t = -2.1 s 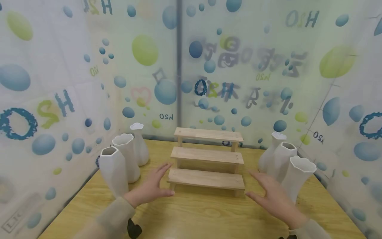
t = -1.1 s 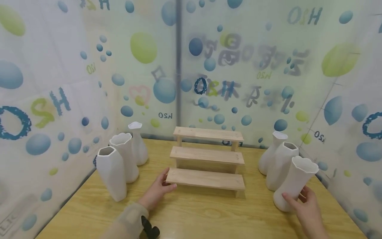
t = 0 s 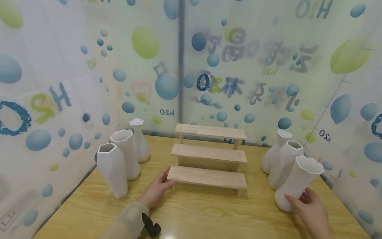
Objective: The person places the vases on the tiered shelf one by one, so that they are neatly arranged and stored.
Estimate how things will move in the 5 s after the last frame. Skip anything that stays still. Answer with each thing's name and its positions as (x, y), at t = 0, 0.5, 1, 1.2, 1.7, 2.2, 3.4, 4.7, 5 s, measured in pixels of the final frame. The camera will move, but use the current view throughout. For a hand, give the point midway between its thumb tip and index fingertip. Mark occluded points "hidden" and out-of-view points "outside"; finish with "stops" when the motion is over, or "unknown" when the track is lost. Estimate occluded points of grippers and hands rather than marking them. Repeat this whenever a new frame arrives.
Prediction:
white scalloped-rim vase: (298, 183) (292, 180) (286, 176) (284, 175) (277, 171) (269, 167) (253, 160) (235, 157) (232, 156)
right hand: (292, 188) (285, 186) (280, 182) (276, 181) (270, 177) (262, 172) (246, 165) (229, 163) (226, 162)

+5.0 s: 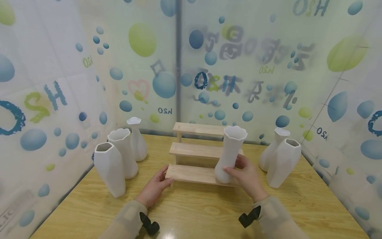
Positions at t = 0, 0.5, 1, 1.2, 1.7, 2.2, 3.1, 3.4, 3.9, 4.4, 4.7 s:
white scalloped-rim vase: (230, 154) (224, 154) (221, 154) stops
right hand: (224, 160) (218, 159) (215, 160) (215, 160) (215, 160) (220, 162) (238, 172) (239, 175) (238, 177) stops

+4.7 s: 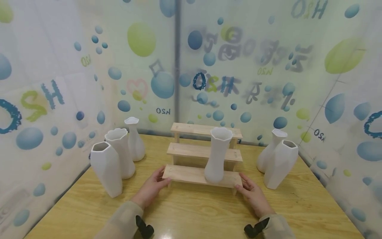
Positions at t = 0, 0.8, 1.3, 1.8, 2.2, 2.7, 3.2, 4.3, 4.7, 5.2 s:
white faceted vase: (107, 169) (107, 169) (107, 169) (107, 168) (107, 168) (107, 168) (114, 167) (148, 152) (163, 150) (178, 148)
left hand: (165, 171) (127, 172) (95, 167) (104, 165) (107, 166) (106, 167) (113, 166) (147, 153) (161, 149) (175, 148)

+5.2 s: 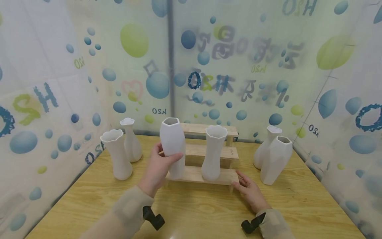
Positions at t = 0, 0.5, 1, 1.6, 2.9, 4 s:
white faceted vase: (174, 147) (183, 148) (187, 149) (191, 150) stops
left hand: (170, 147) (180, 147) (185, 148) (188, 149) (189, 150) (140, 155)

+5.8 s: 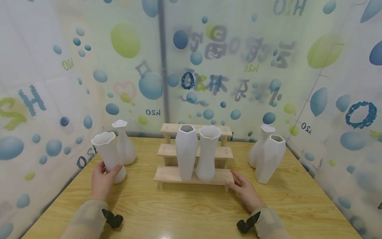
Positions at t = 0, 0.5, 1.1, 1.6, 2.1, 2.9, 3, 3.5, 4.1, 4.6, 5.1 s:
white scalloped-rim vase: (110, 157) (110, 157) (111, 156) (117, 153) (122, 149) (133, 142) (135, 141) (143, 138) (153, 132) (159, 129) (165, 128)
left hand: (110, 161) (109, 161) (110, 160) (116, 156) (121, 153) (133, 147) (135, 147) (142, 143) (152, 138) (158, 134) (165, 132)

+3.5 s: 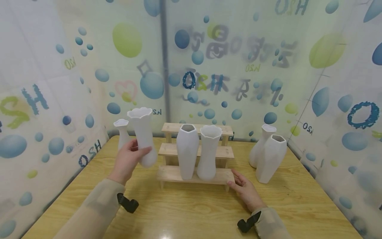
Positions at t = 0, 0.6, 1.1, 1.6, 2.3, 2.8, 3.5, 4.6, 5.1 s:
white scalloped-rim vase: (144, 137) (154, 131) (160, 129) (166, 127) (173, 125) (176, 125) stops
left hand: (143, 143) (153, 137) (159, 134) (166, 132) (172, 131) (174, 130) (176, 131) (161, 135) (149, 151)

